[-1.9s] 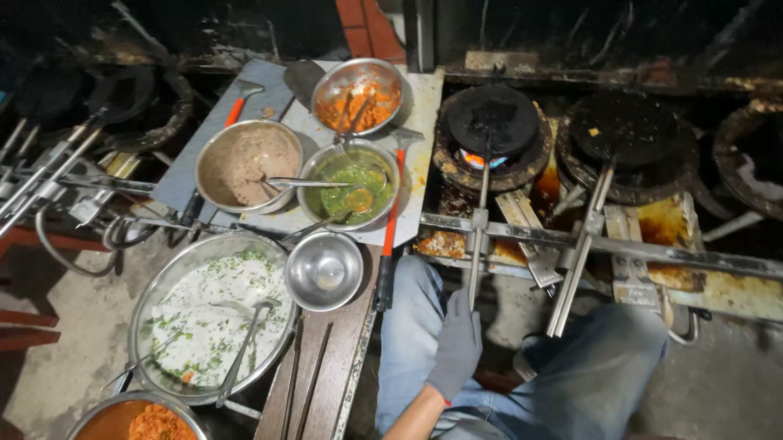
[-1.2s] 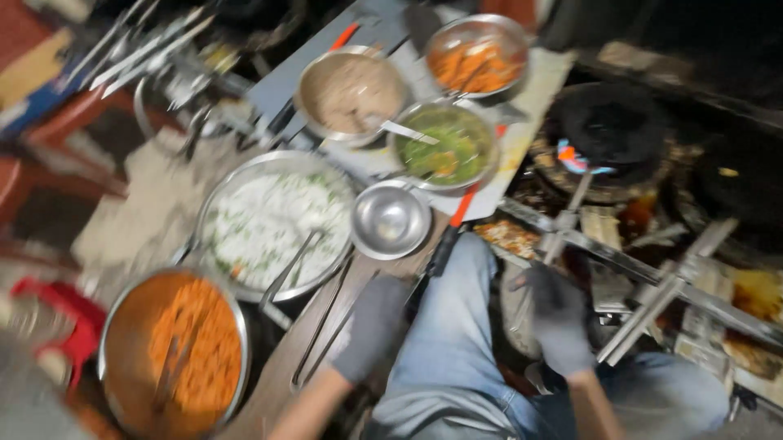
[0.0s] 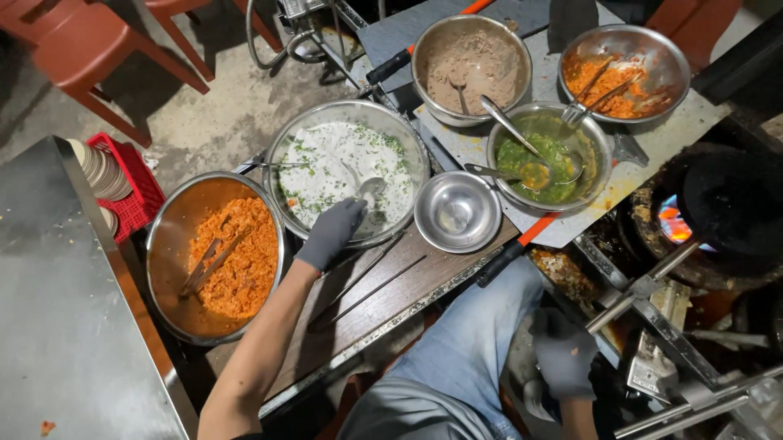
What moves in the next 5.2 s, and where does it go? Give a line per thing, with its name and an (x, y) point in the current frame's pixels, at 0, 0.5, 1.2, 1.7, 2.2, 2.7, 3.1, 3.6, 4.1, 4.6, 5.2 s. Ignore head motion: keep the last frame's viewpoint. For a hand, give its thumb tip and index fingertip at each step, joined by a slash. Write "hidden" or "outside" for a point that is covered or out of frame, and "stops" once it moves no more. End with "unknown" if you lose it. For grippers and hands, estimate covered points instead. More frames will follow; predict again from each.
steel batter ladle: (366, 196) (375, 165) (366, 174) (359, 233) (294, 151) (356, 172) (352, 147) (314, 201) (363, 190) (380, 214) (350, 147)
left hand: (360, 214)/(364, 201) (371, 193)/(377, 184) (365, 185)/(365, 180) (330, 264)/(350, 247) (310, 167)/(309, 167) (349, 191)/(350, 189) (352, 168)/(357, 157) (300, 243)/(311, 222) (360, 210)/(362, 201) (365, 244)/(375, 228) (353, 175)/(357, 171)
right hand: (544, 317)/(539, 323) (541, 314)/(542, 314) stops

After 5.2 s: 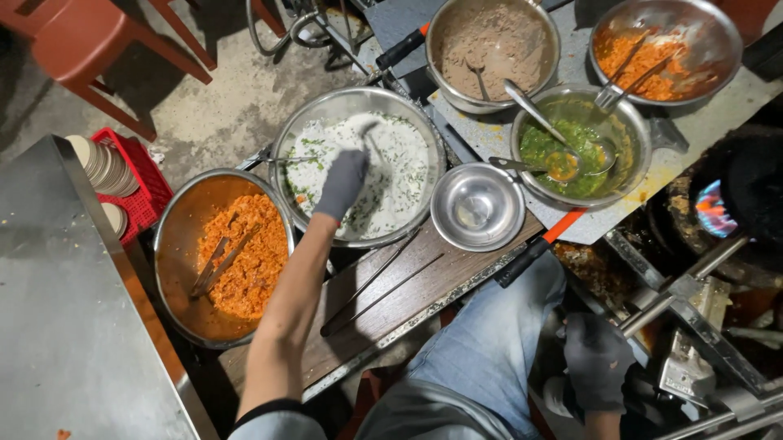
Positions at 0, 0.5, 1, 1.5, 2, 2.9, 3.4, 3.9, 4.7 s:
steel batter ladle: (365, 138) (303, 179) (368, 197) (358, 191) (385, 196) (365, 195) (383, 199) (342, 181) (367, 153)
steel spoon with long flat handle: (285, 160) (285, 160) (348, 113) (348, 98) stops
left hand: (368, 167)/(372, 163) (316, 217)/(314, 205) (361, 232)/(361, 220) (348, 227)/(354, 211) (372, 227)/(382, 210) (355, 224)/(364, 210) (366, 235)/(377, 219) (340, 208)/(344, 195) (365, 191)/(369, 176)

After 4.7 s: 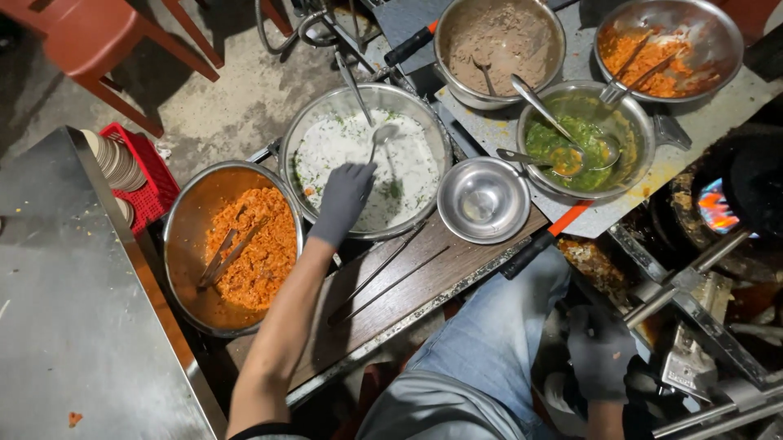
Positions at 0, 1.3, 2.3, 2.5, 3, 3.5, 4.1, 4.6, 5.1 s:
steel batter ladle: (374, 147) (349, 212) (326, 226) (330, 226) (354, 221) outside outside outside outside
round black long-handled iron press: (757, 183) (757, 183) (757, 183) (757, 183) (757, 183) outside outside outside outside
left hand: (371, 184)/(376, 170) (335, 225)/(338, 212) (301, 239)/(310, 231) (300, 241)/(310, 233) (305, 229)/(320, 223) (532, 204)/(542, 200) outside outside outside
right hand: (582, 310)/(580, 312) (583, 309)/(579, 314) (577, 322)/(573, 324) (562, 332)/(566, 336) (561, 345)/(574, 355) (724, 362)/(729, 377) outside unknown

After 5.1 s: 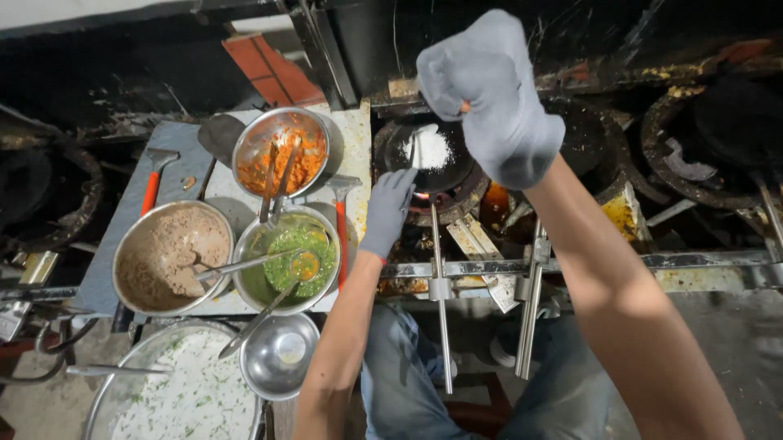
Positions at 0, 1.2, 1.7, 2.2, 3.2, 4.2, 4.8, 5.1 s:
steel batter ladle: (416, 153) outside (186, 428) stops
metal serving tongs: (276, 182) (276, 182) (276, 182) (271, 157) (249, 194) (270, 186) (396, 170) (402, 165)
round black long-handled iron press: (431, 153) hidden (335, 218) (371, 189) (379, 195) (388, 184) (407, 170) (410, 165)
left hand: (410, 185)/(412, 167) outside (250, 260)/(226, 251) (257, 181)/(260, 182) (234, 222)/(228, 214) (252, 227)/(249, 212) (382, 203)/(375, 189) (382, 202)/(376, 184)

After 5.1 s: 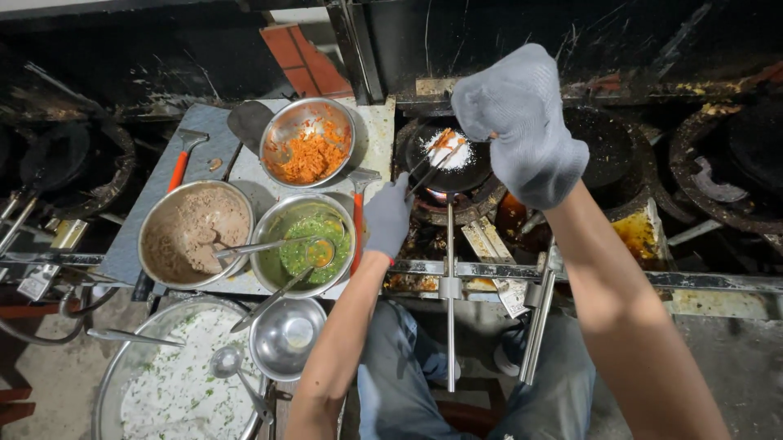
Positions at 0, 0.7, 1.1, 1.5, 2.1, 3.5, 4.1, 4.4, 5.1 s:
metal serving tongs: (431, 163) (429, 165) (434, 169) (434, 165) (321, 177) (291, 171) stops
left hand: (409, 196)/(406, 178) (412, 195)/(410, 187) (419, 191)/(423, 206) (410, 189)/(429, 191) (320, 204)/(310, 204) (460, 362)/(454, 357) (459, 332)/(448, 329) (450, 341)/(449, 346) (454, 349)/(462, 352)
right hand: (475, 108)/(497, 133) (474, 93)/(500, 136) (476, 87)/(510, 132) (485, 113)/(503, 137) (523, 242)/(498, 247) (438, 294)/(444, 310) (424, 302)/(429, 308) (423, 290)/(426, 297) (432, 297)/(432, 310)

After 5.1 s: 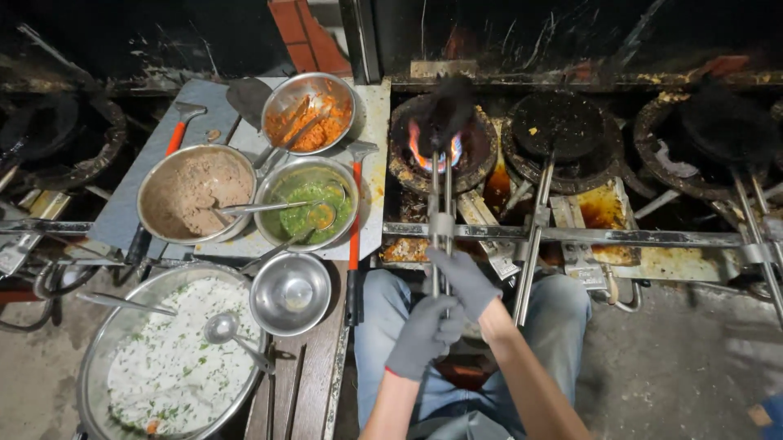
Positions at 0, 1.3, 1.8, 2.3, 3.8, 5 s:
left hand: (452, 304)/(458, 308) (455, 306)/(441, 295) stops
right hand: (431, 254)/(430, 268) (431, 270)/(431, 276) stops

